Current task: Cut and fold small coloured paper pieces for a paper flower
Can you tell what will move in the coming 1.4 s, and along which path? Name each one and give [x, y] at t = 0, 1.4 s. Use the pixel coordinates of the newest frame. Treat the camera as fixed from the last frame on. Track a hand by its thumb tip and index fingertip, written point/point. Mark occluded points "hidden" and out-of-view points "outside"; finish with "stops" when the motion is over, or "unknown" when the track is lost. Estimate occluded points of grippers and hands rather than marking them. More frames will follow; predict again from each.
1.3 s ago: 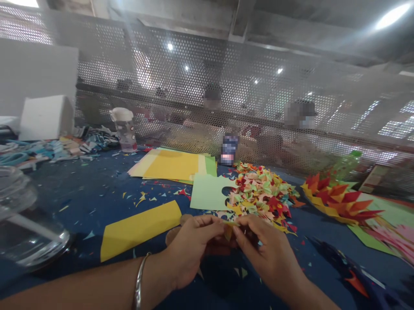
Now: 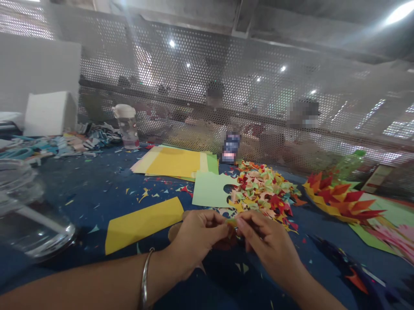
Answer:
left hand: [239, 225]/[232, 230] [233, 225]/[225, 217]

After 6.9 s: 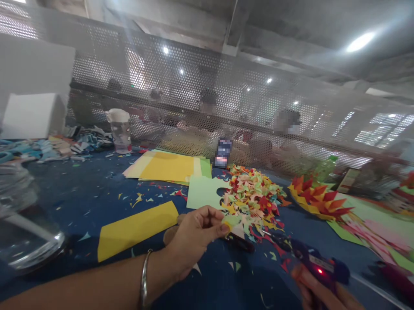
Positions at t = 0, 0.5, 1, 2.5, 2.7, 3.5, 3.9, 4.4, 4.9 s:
small green and yellow paper petal: [230, 221] [226, 219] [231, 223] [233, 234] [230, 231] stops
left hand: [233, 227]/[224, 221] [229, 224]/[221, 218] [233, 227]/[224, 220] [232, 234]/[229, 236] [230, 231]/[226, 235] [232, 230]/[230, 231] [232, 224]/[233, 223] stops

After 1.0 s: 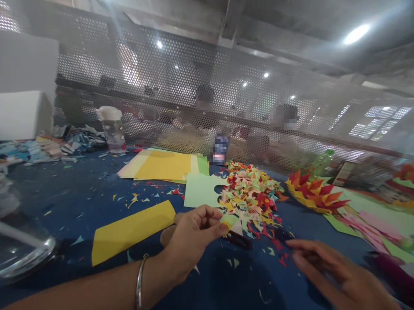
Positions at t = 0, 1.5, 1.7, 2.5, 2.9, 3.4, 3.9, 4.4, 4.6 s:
small green and yellow paper petal: [229, 221] [231, 232] [229, 229] stops
left hand: [231, 225]/[223, 218] [231, 232]/[227, 234] [228, 229]/[224, 233] [230, 228]/[228, 229] [231, 223]/[231, 221] stops
right hand: [283, 260]/[276, 242] [240, 234]/[235, 241] [239, 234]/[234, 238] [240, 234]/[236, 239] [237, 237]/[231, 234] [233, 240]/[229, 235] [235, 237]/[231, 236] [234, 237]/[231, 239] [234, 238]/[231, 240]

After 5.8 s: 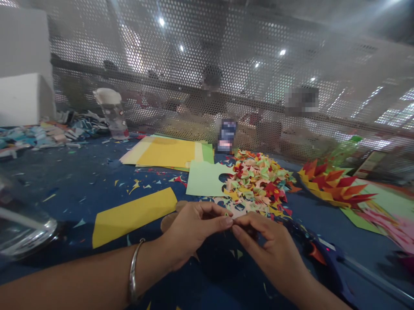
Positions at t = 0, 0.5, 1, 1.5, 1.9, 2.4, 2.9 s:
left hand: [235, 221]/[234, 219] [236, 222]/[236, 217] [234, 229]/[237, 215] [233, 227]/[236, 216] [232, 225]/[236, 215] [226, 219]/[233, 216] [225, 223]/[225, 207]
right hand: [236, 228]/[228, 228] [238, 227]/[234, 231] stops

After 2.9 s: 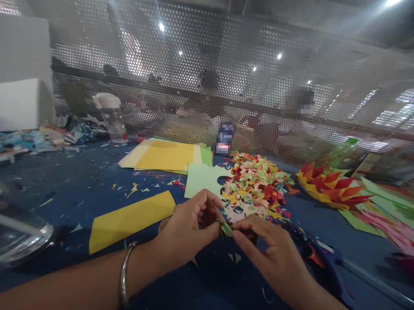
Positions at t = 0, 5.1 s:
small green and yellow paper petal: [226, 229] [228, 250]
left hand: [223, 226]/[222, 210] [226, 244]/[226, 241]

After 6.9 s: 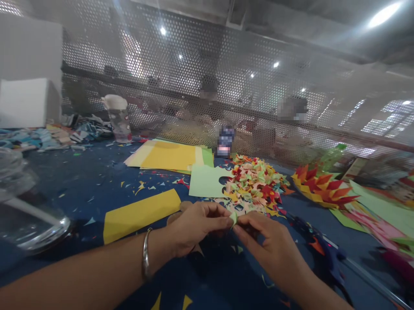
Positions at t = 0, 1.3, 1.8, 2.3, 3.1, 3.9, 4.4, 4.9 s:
small green and yellow paper petal: [233, 218] [232, 218] [233, 220] [233, 218] [225, 233] stops
yellow paper strip: [142, 214] [142, 214] [142, 214] [142, 214] [142, 214] [141, 221] [162, 215] [194, 250]
small dark scissors: [245, 230] [245, 230] [245, 230] [245, 230] [245, 230] [245, 225] [240, 222] [244, 215]
left hand: [236, 221]/[234, 220] [234, 223]/[230, 220] [240, 226]/[233, 223] [239, 219]/[232, 222] [188, 198]/[183, 190] [168, 208]/[165, 200] [191, 205]/[188, 204] [224, 223]/[223, 224]
right hand: [237, 227]/[236, 235] [237, 229]/[241, 239] [234, 231]/[235, 239] [238, 230]/[238, 237] [246, 219]/[246, 227] [243, 225]/[244, 231] [242, 219]/[243, 227] [242, 217]/[240, 215]

